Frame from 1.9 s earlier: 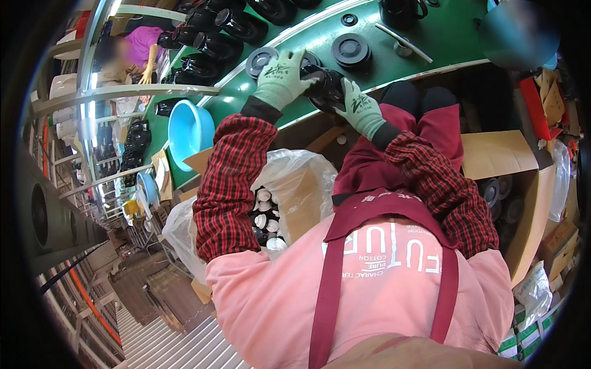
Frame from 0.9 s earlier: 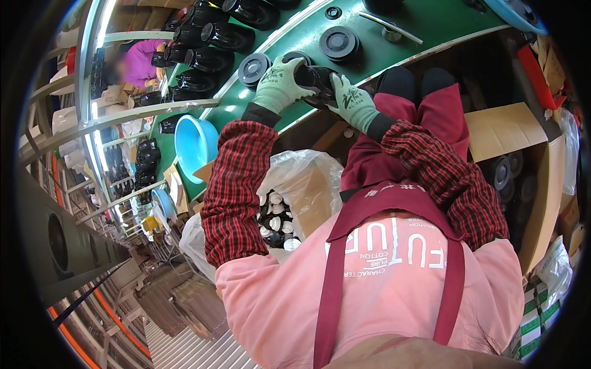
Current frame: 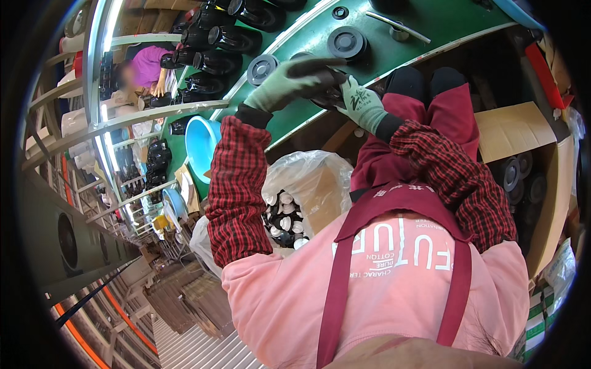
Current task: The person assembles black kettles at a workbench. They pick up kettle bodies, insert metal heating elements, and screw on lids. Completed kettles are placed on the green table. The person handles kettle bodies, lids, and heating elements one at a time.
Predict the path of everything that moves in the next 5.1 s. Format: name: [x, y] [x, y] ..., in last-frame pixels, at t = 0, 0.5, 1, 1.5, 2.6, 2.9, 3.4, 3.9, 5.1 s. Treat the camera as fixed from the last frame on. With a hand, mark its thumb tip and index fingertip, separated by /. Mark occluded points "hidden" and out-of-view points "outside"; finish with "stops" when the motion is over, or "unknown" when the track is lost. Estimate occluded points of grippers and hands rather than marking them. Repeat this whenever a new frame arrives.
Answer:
black kettle with lid: [328, 89] [332, 94] [353, 36] hidden hidden outside stops
black kettle body: hidden hidden hidden hidden hidden outside outside outside [362, 153]
left hand: [325, 80]/[325, 60] [317, 111]/[321, 76] [318, 82]/[299, 49] [416, 141]/[409, 108] [397, 143]/[398, 130] [375, 83]/[369, 72] [370, 93]/[365, 81] [377, 109]/[375, 95] [369, 166]/[364, 141]
right hand: [335, 106]/[342, 75] [346, 106]/[341, 80] [350, 6]/[356, 2] outside [423, 75]/[416, 71] [449, 111]/[440, 95] outside outside [398, 156]/[382, 123]

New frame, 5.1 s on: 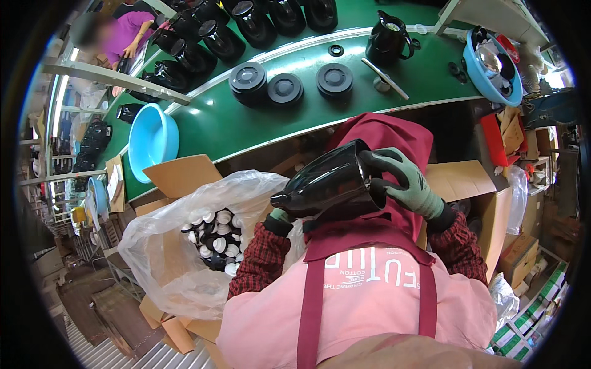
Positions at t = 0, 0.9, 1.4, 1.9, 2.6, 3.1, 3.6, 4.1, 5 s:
black kettle body: [330, 183] [302, 166] [320, 164] [330, 166] [329, 172] [325, 171] [332, 165] [339, 172] [385, 174]
round black kettle base cap: [334, 78] [342, 111] [372, 147] [388, 149] [386, 170] [374, 166] hidden hidden hidden
left hand: [327, 198]/[328, 173] [290, 176]/[299, 155] [307, 188]/[311, 162] [309, 188]/[306, 160] [296, 187]/[298, 166] [302, 184]/[301, 153] [292, 177]/[290, 156] [313, 168]/[314, 141] [387, 208]/[382, 178]
right hand: [374, 188]/[366, 157] [348, 140]/[341, 88] [372, 182]/[370, 118] [395, 153]/[380, 120] [391, 152]/[379, 132] [394, 142]/[376, 125] [396, 151]/[376, 128] [385, 146]/[365, 136] [372, 185]/[375, 153]

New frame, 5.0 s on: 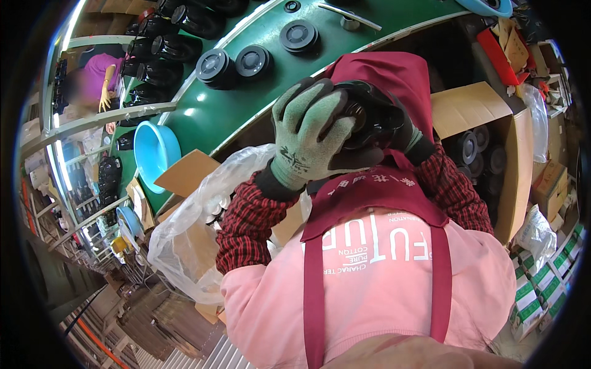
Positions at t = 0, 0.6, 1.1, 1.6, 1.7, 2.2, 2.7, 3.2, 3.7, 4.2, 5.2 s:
black kettle body: [368, 115] [399, 102] [378, 122] [382, 121] [383, 121] [384, 98] [370, 132] [375, 128] [373, 106] [300, 16] [289, 39]
metal T-handle wrench: [350, 18] [350, 18] [349, 18] [381, 73] [385, 75] [378, 76] [380, 79] [382, 82] [342, 16] [339, 15] [331, 12]
left hand: [371, 153]/[351, 121] [356, 175]/[355, 148] [372, 135]/[364, 96] [374, 72]/[376, 68] [377, 77]/[377, 73] [385, 60]/[385, 45] [356, 103]/[343, 102] [366, 79]/[384, 61] [370, 135]/[366, 100] [265, 45]/[246, 40] [292, 73]/[278, 57]
right hand: [362, 130]/[357, 96] [429, 66]/[412, 59] [357, 31]/[364, 18] [396, 87]/[393, 71] [396, 90]/[392, 70] [336, 108]/[328, 101] [340, 75]/[339, 69] [391, 86]/[398, 80] [356, 29]/[361, 14] [334, 29]/[332, 13] [336, 61]/[331, 41]

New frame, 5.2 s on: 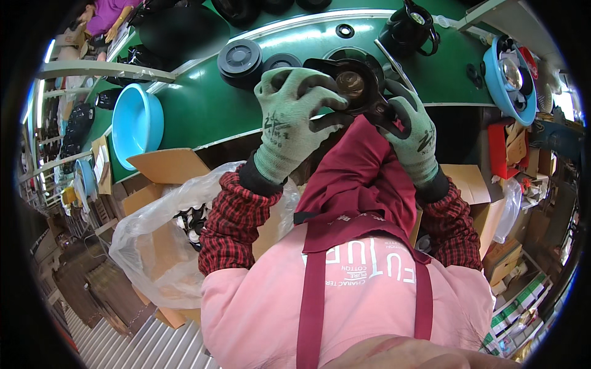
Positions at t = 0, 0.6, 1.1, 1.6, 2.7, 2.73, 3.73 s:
black kettle body: [351, 83] [349, 86] [345, 95] [340, 96] [336, 114] [339, 114] [341, 100]
left hand: [340, 125]/[338, 105] [325, 119]/[339, 102] [307, 103]/[303, 89] [319, 118]/[325, 99] [331, 114]/[319, 98] [334, 115]/[322, 98] [271, 128]/[257, 110]
right hand: [379, 124]/[385, 104] [372, 130]/[378, 106] [372, 130]/[378, 106] [371, 132]/[373, 112] [351, 147]/[359, 123] [351, 148]/[359, 123] [371, 138]/[377, 113]

